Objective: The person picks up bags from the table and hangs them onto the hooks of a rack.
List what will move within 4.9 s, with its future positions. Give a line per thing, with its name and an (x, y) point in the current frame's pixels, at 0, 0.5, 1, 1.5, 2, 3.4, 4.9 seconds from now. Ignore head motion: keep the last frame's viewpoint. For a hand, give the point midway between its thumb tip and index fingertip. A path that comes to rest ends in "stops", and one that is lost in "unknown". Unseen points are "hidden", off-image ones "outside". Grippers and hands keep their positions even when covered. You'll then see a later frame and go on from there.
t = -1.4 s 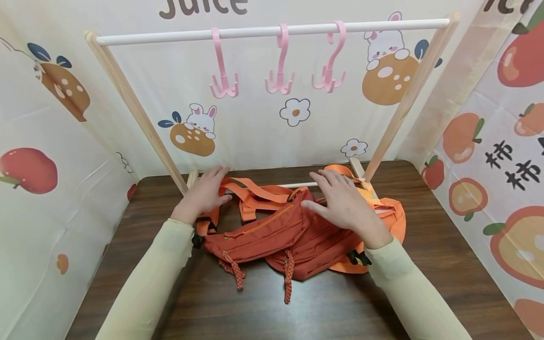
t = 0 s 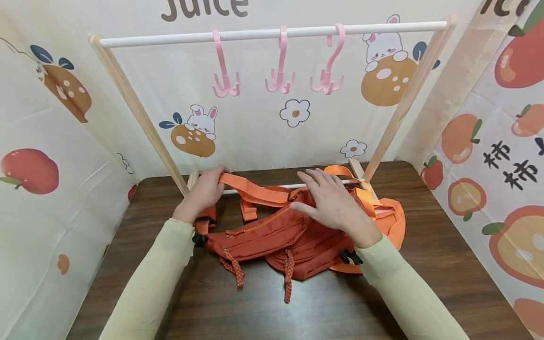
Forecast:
rust-red waist bag: (260, 234) (260, 236) (263, 240) (263, 242) (262, 240) (260, 207) (246, 188)
left hand: (226, 177) (229, 172) (236, 163) (237, 154) (225, 149) (216, 126) (200, 73)
right hand: (295, 189) (276, 183) (245, 176) (241, 174) (259, 156) (261, 119) (246, 77)

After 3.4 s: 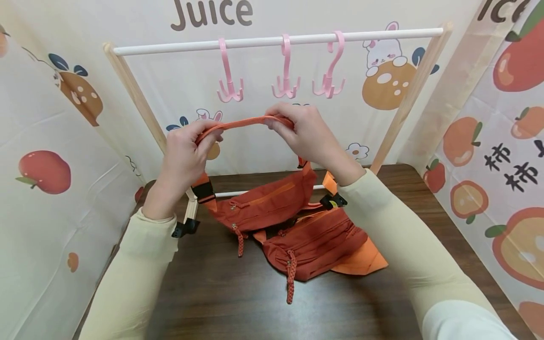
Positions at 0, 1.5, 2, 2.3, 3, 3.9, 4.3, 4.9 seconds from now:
rust-red waist bag: (263, 204) (251, 185) (251, 190) (249, 190) (245, 188) (244, 179) stops
left hand: (221, 129) (206, 79) (212, 92) (211, 102) (200, 141) (198, 161) stops
right hand: (264, 122) (250, 82) (252, 94) (254, 101) (268, 136) (269, 140) (272, 141) (277, 148)

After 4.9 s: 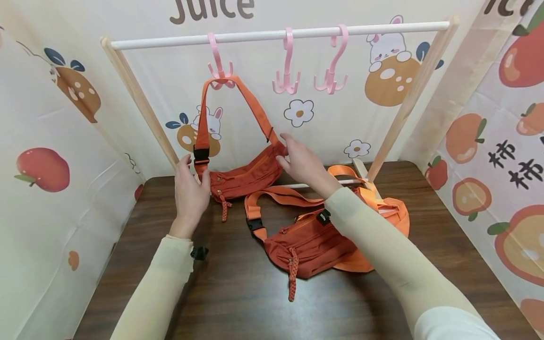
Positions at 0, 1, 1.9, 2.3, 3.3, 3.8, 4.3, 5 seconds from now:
left hand: (196, 162) (232, 172) (267, 190) (271, 193) (281, 192) (295, 193) (294, 196) (281, 183)
right hand: (278, 145) (299, 173) (315, 200) (316, 204) (316, 193) (315, 186) (318, 176) (320, 163)

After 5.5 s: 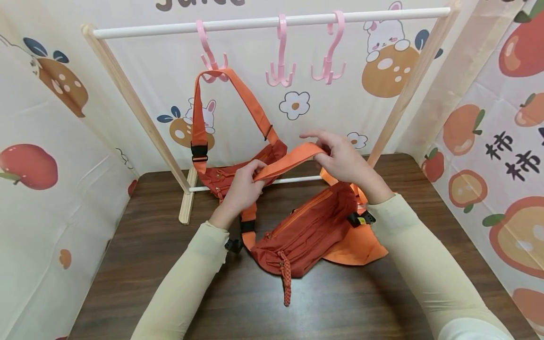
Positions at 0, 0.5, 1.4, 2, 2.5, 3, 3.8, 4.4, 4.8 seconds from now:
rust-red waist bag: (306, 232) (303, 232) (296, 226) (286, 209) (283, 188) (284, 176) (285, 168) stops
left hand: (268, 173) (264, 166) (263, 142) (258, 125) (253, 101) (246, 77) (245, 60) (249, 67) (249, 76)
right hand: (308, 145) (311, 142) (299, 141) (297, 124) (295, 101) (299, 76) (302, 62) (300, 69) (299, 74)

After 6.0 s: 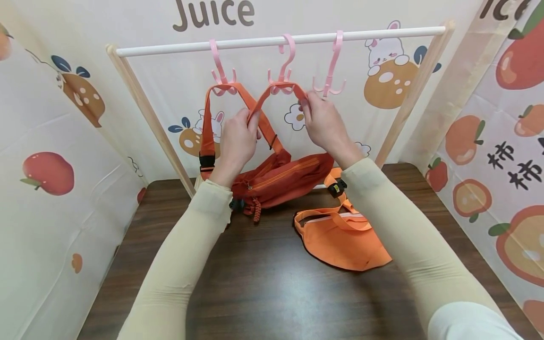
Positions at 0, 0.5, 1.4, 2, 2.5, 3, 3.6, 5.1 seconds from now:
left hand: (259, 117) (254, 133) (258, 141) (262, 145) (261, 148) (259, 151) (256, 160) (308, 206)
right hand: (300, 102) (304, 114) (313, 117) (321, 121) (325, 126) (329, 134) (331, 151) (328, 207)

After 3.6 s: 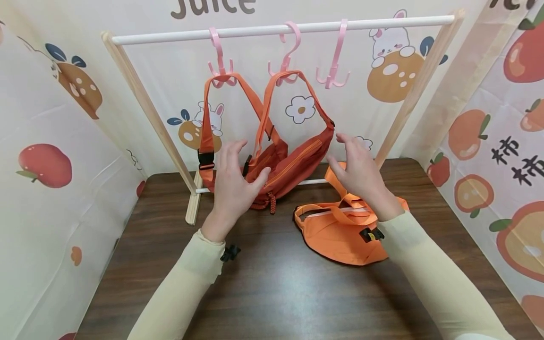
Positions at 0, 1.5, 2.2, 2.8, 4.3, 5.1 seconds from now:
bright orange waist bag: (348, 235) (348, 235) (348, 235) (348, 236) (339, 239) (333, 239)
left hand: (257, 154) (309, 201) (310, 203) (312, 201) (287, 186) (278, 185)
right hand: (333, 146) (329, 202) (328, 206) (323, 202) (326, 181) (342, 154)

